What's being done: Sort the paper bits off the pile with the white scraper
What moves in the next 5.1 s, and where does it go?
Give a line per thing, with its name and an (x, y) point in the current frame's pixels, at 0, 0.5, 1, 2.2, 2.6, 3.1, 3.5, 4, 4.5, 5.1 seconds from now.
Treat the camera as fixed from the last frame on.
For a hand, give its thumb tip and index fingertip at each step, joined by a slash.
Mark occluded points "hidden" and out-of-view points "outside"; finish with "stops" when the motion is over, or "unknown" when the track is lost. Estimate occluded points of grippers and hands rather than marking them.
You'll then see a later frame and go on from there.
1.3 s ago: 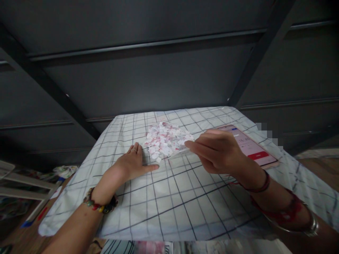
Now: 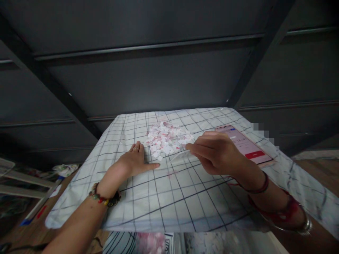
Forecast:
white slotted plastic scraper: (188, 156) (197, 173) (176, 211) (176, 144) (173, 147) (187, 136) (192, 135) (201, 138) (208, 136) (201, 136)
left hand: (158, 165)/(141, 144) (151, 186)/(138, 157) (125, 220)/(120, 174) (144, 166)/(133, 142) (146, 163)/(138, 140) (153, 147)/(139, 136) (160, 157)/(145, 136) (161, 161)/(146, 135) (162, 167)/(151, 135) (163, 167)/(150, 136)
right hand: (198, 151)/(190, 154) (207, 168)/(197, 166) (189, 209)/(173, 200) (179, 136)/(166, 137) (179, 138)/(169, 145) (194, 130)/(183, 134) (198, 127)/(193, 134) (200, 126)/(201, 133) (205, 124)/(203, 128) (201, 126)/(201, 133)

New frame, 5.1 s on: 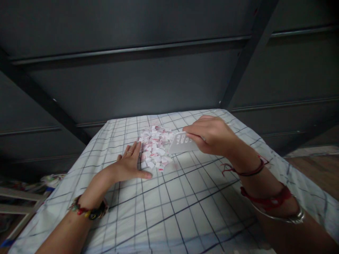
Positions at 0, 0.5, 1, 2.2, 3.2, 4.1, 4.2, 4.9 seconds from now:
white slotted plastic scraper: (190, 143) (192, 147) (198, 153) (200, 150) (198, 138) (209, 153) (209, 152) (207, 148)
right hand: (189, 132)/(190, 139) (188, 134)/(190, 141) (188, 137)/(195, 144) (193, 132)/(198, 140) (196, 127)/(196, 134) (198, 135)/(210, 144) (197, 135)/(207, 143) (197, 133)/(202, 140)

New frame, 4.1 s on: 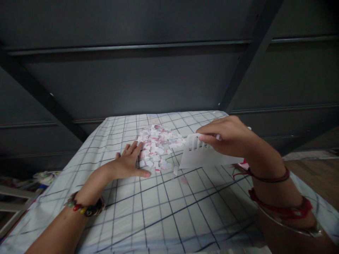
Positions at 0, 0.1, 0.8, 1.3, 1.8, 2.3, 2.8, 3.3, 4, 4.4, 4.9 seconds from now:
white slotted plastic scraper: (209, 153) (209, 152) (207, 148) (204, 145) (182, 189) (171, 185) (161, 167) (194, 145) (188, 155) (190, 157) (206, 153)
small white paper strip: (176, 171) (176, 171) (176, 171) (176, 171) (158, 218) (146, 202) hidden hidden hidden hidden hidden
right hand: (199, 135)/(210, 144) (198, 134)/(207, 143) (198, 133)/(202, 140) (200, 129)/(201, 138) (177, 169)/(181, 178) (174, 168)/(174, 175) (171, 164)/(163, 166) (195, 131)/(195, 138) (187, 143)/(192, 150) (189, 146)/(193, 154) (198, 138)/(204, 147)

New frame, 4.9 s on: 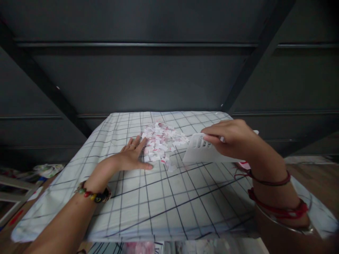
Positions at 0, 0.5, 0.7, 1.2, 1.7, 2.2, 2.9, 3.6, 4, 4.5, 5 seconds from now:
white slotted plastic scraper: (211, 150) (212, 164) (197, 177) (184, 200) (170, 212) outside (195, 179) (197, 169) (199, 173) (204, 170) (196, 151)
left hand: (153, 168)/(145, 139) (152, 169)/(144, 139) (153, 170)/(145, 140) (133, 189)/(138, 151) (128, 199)/(124, 167) (102, 227)/(111, 187) (136, 200)/(134, 168) (143, 192)/(139, 167) unknown
right hand: (204, 136)/(209, 145) (222, 156)/(217, 160) (209, 175)/(200, 175) (202, 200)/(189, 191) (187, 210)/(175, 199) outside (202, 173)/(197, 166) (209, 167)/(211, 174) (218, 169)/(218, 179) (216, 164)/(218, 174) (203, 147)/(207, 149)

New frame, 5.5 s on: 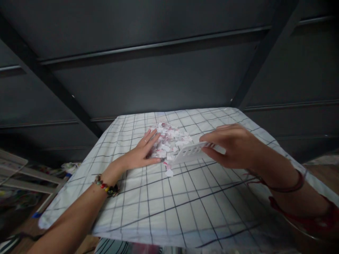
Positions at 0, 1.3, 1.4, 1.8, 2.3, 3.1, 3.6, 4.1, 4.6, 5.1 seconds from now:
white slotted plastic scraper: (197, 152) (194, 154) (194, 153) (192, 151) (195, 161) (195, 153) (192, 151) (181, 159) (184, 157) (191, 161)
paper scrap with red mark: (166, 164) (167, 164) (167, 163) (168, 163) (171, 171) (172, 182) stops
left hand: (161, 160)/(162, 134) (163, 167)/(168, 147) (163, 167)/(169, 148) (162, 168)/(168, 148) (161, 168)/(168, 146) (160, 174)/(168, 148) (159, 181)/(166, 148) (150, 181)/(155, 142) stops
right hand: (202, 146)/(204, 148) (202, 149)/(205, 153) (203, 148)/(205, 151) (200, 148)/(203, 151) (200, 155)/(205, 161) (203, 149)/(206, 153) (202, 147)/(205, 152) (190, 155)/(188, 156) (189, 156)/(187, 155) (195, 157)/(198, 159)

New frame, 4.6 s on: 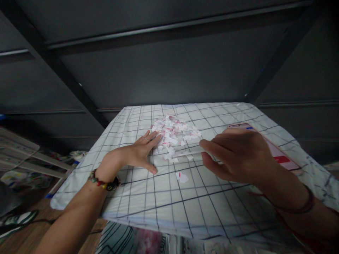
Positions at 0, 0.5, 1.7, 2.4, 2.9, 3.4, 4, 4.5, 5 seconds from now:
white slotted plastic scraper: (196, 151) (204, 156) (212, 150) (213, 156) (209, 161) (206, 169) (202, 182) (207, 178) (213, 184)
white paper scrap: (183, 179) (183, 179) (183, 179) (183, 179) (183, 189) (183, 189) (184, 194) (188, 200) (187, 201)
paper scrap with red mark: (179, 175) (179, 175) (179, 175) (179, 175) (175, 185) (175, 186) (177, 192) (183, 200) (182, 201)
right hand: (202, 150)/(199, 149) (210, 152)/(212, 154) (223, 146)/(228, 150) (223, 153)/(228, 156) (219, 154)/(222, 158) unknown

